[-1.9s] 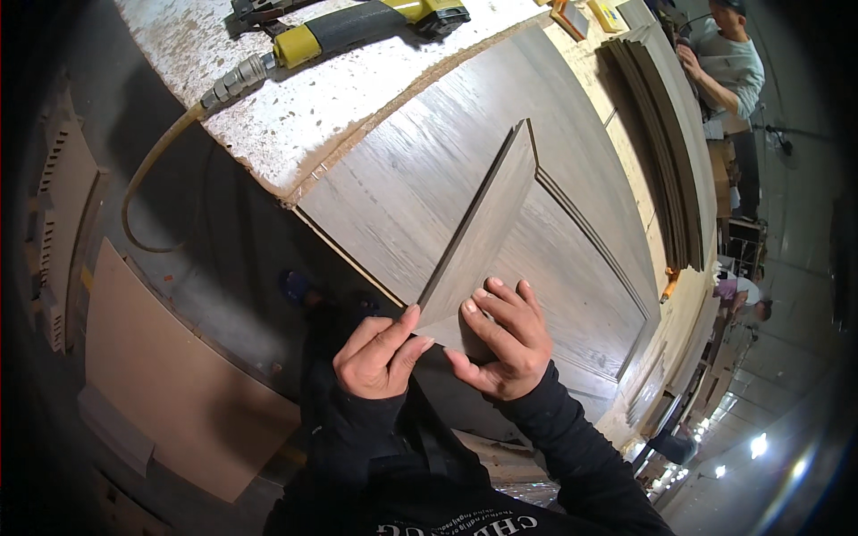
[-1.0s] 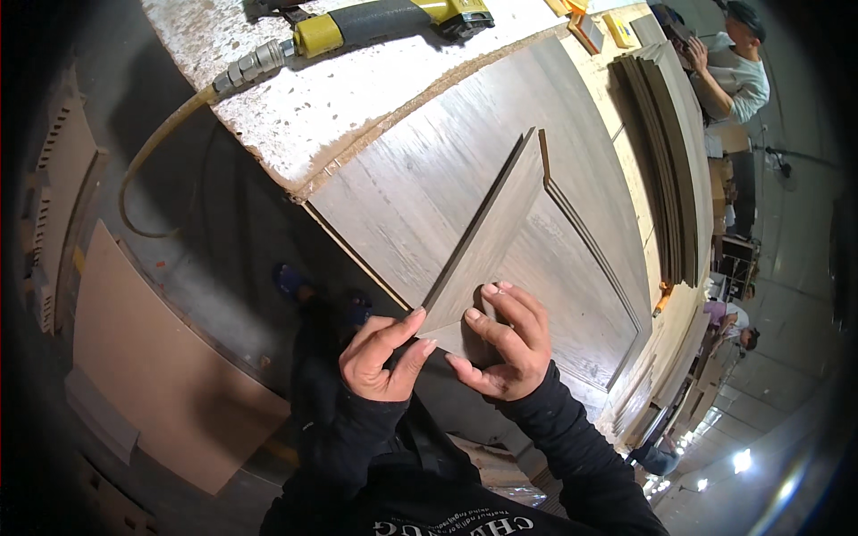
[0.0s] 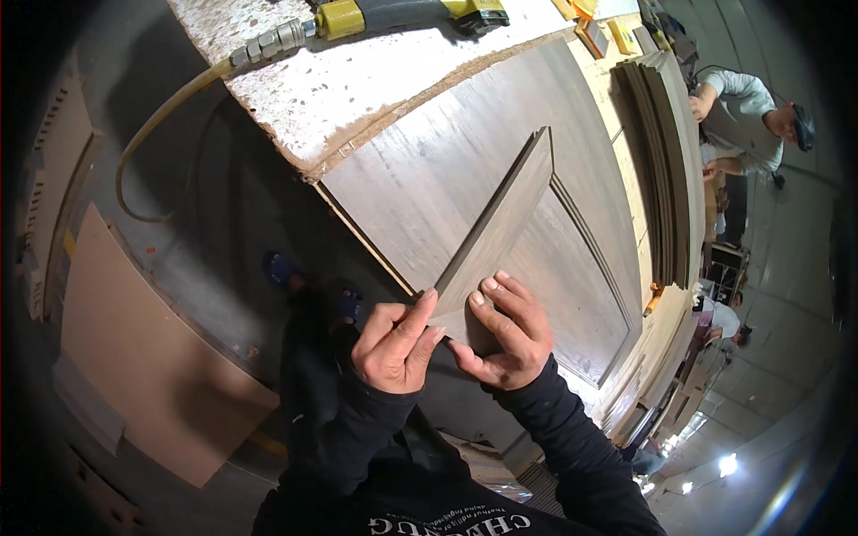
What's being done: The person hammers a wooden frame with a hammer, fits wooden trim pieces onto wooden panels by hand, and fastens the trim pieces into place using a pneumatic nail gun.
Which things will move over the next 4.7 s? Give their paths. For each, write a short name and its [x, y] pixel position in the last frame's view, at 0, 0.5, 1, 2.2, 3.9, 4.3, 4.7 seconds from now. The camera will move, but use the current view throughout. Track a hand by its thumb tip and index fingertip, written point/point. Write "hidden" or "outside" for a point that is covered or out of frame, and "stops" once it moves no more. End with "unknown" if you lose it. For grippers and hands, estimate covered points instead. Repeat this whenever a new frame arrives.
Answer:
grey wooden framed cabinet door: [563, 284] [563, 281] [563, 281] [569, 287] [575, 312] stops
yellow pneumatic nail gun: [409, 8] [409, 8] [409, 8] [409, 8] [409, 8] outside [302, 145]
left hand: [438, 329]/[432, 293] [431, 334]/[421, 297] [434, 331]/[425, 296] [424, 327]/[416, 316] [407, 366]/[414, 348] [390, 36]/outside [253, 218]/[302, 93]
right hand: [461, 338]/[479, 295] [459, 340]/[471, 299] [459, 342]/[472, 301] [453, 334]/[451, 271] [454, 371]/[444, 316] [445, 367]/[430, 317] [448, 368]/[435, 318]

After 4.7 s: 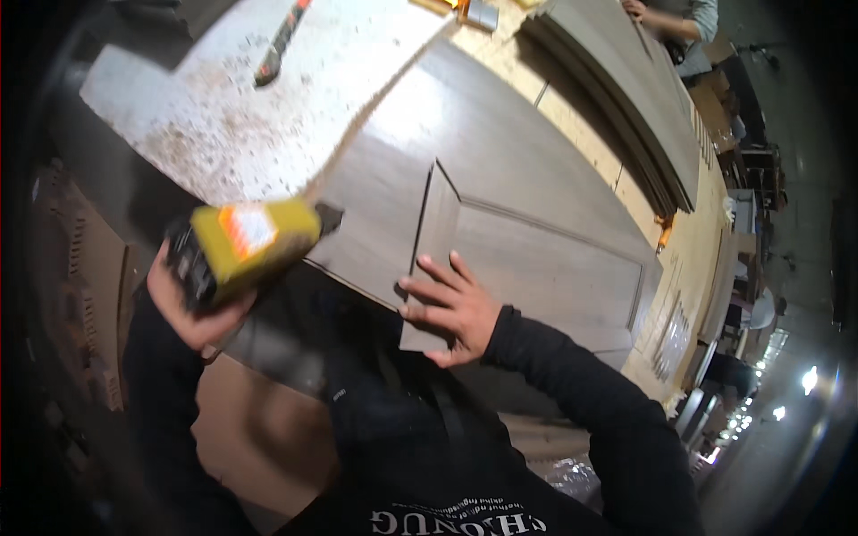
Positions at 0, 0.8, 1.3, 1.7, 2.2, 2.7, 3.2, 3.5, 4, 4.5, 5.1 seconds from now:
grey wooden framed cabinet door: [539, 279] [522, 276] [509, 275] [509, 272] [546, 297] [512, 251] [508, 279] [507, 287] [508, 254] [497, 265] [504, 269]
yellow pneumatic nail gun: [248, 248] [338, 363] [337, 362] [334, 356] [326, 226] [261, 166] stops
left hand: [243, 288]/[237, 222] [329, 383]/[331, 362] [327, 387]/[329, 364] [327, 383]/[330, 359] [366, 218]/[359, 195] [416, 345]/[381, 311] [492, 375]/[473, 336] [484, 369]/[462, 335] [453, 280]/[448, 257] [415, 215]/[400, 185] [370, 361]/[363, 327]

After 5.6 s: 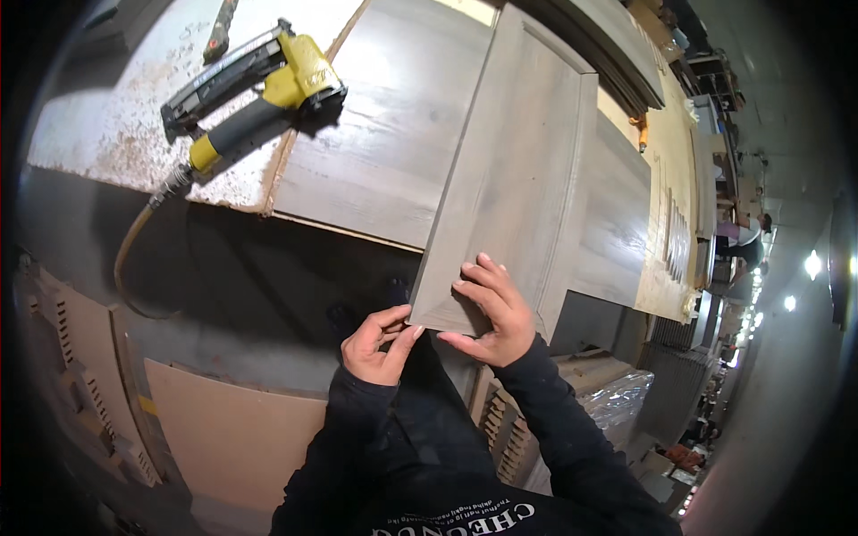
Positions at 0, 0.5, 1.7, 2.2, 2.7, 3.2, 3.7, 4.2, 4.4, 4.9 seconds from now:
grey wooden framed cabinet door: [516, 181] [515, 182] [513, 182] [515, 178] [514, 177] [520, 163] stops
yellow pneumatic nail gun: [265, 105] [265, 105] [265, 105] [265, 105] [265, 105] [261, 105] [320, 329] [336, 315] [340, 316] [334, 323]
left hand: [414, 331]/[402, 308] [409, 333]/[407, 316] [410, 332]/[406, 318] [410, 333]/[403, 323] [403, 336]/[400, 328] [272, 129]/[268, 72] [324, 366]/[325, 327] [340, 351]/[342, 319] stops
right hand: [448, 332]/[461, 282] [448, 337]/[464, 292] [451, 337]/[459, 290] [448, 354]/[451, 262] [441, 335]/[421, 258] [443, 333]/[422, 262] [449, 336]/[439, 263] [456, 337]/[444, 265] [457, 337]/[446, 265] [447, 339]/[433, 261]

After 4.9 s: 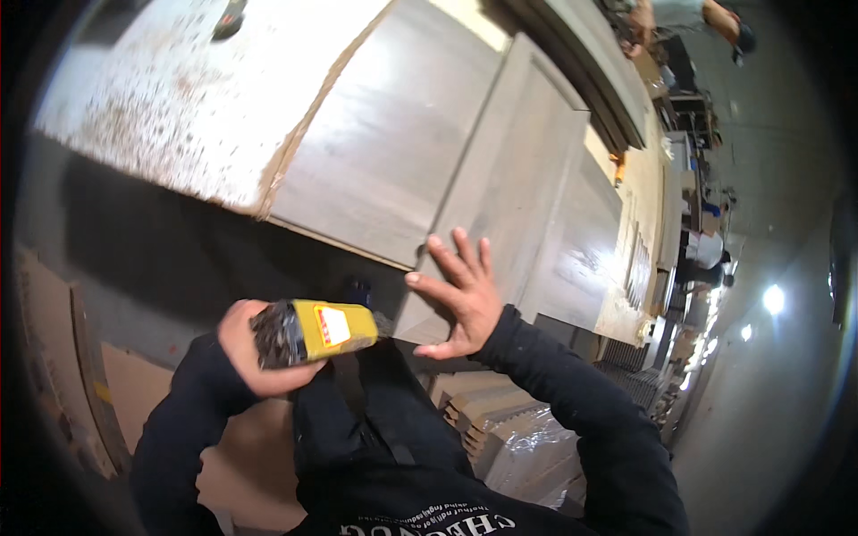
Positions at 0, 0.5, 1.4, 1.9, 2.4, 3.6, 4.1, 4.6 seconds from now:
grey wooden framed cabinet door: [507, 190] [487, 191] [472, 231] [509, 224] [506, 217] [504, 211] stops
yellow pneumatic nail gun: [315, 332] [304, 72] stops
left hand: [315, 364]/[318, 328] [322, 188]/[343, 135] [343, 336]/[301, 298] [394, 308]/[363, 275] [393, 321]/[373, 298] [398, 315]/[381, 304] stops
right hand: [419, 352]/[412, 275] [510, 328]/[497, 327] [397, 348]/[409, 307] [433, 305]/[436, 266] [441, 309]/[436, 269] [444, 309]/[433, 262] stops

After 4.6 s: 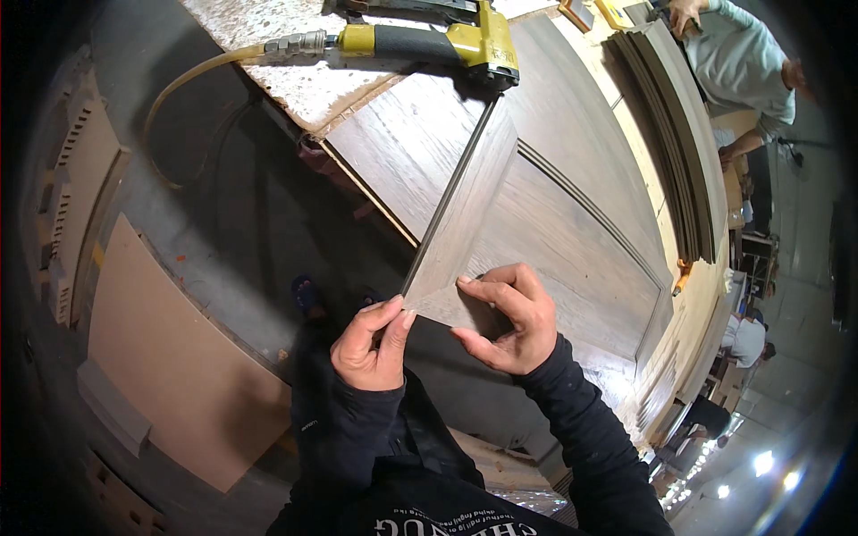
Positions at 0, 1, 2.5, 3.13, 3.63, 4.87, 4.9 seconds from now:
grey wooden framed cabinet door: [566, 259] [566, 253] [580, 276] [575, 263] hidden [512, 284] [507, 279]
yellow pneumatic nail gun: [426, 38] [426, 38] [263, 168] [310, 288] [314, 311] [374, 29] [374, 29]
left hand: [407, 317]/[396, 304] [401, 323]/[400, 312] [249, 225]/[262, 183] [304, 320]/[324, 292] [310, 342]/[324, 308] [378, 95]/[371, 81] [386, 81]/[381, 67]
right hand: [462, 331]/[470, 283] [465, 329]/[467, 272] [447, 338]/[452, 261] [454, 347]/[463, 270] unknown

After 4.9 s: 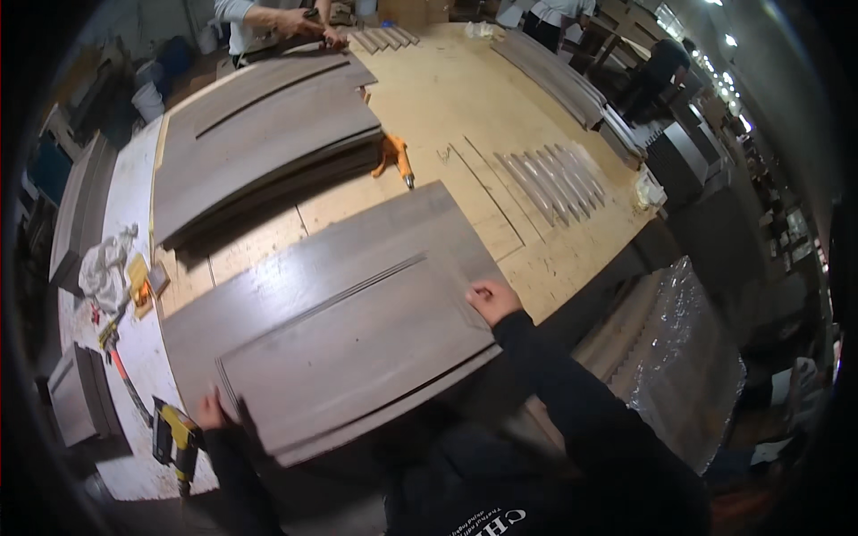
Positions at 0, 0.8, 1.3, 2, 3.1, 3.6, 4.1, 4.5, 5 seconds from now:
grey wooden framed cabinet door: [359, 355] [301, 370] [288, 394] [287, 394] [289, 394] [291, 390] [295, 377] [293, 382] [293, 384]
yellow pneumatic nail gun: [176, 440] [176, 440] [176, 440] [176, 440] [176, 440] [176, 440] [241, 511] [281, 498] [282, 498]
left hand: [218, 395]/[211, 390] [317, 479]/[296, 464] [327, 477]/[307, 468] [330, 478]/[313, 471] [354, 494]/[319, 481] [213, 459]/[179, 442] [264, 526]/[247, 506] [304, 515]/[287, 492] [304, 519]/[292, 494]
right hand: [466, 294]/[474, 288] [346, 493]/[331, 467] [339, 473]/[323, 454] [341, 473]/[314, 453] [341, 475]/[313, 452] [343, 469]/[316, 447] [346, 467]/[320, 446] [353, 474]/[327, 449] [353, 479]/[328, 450]

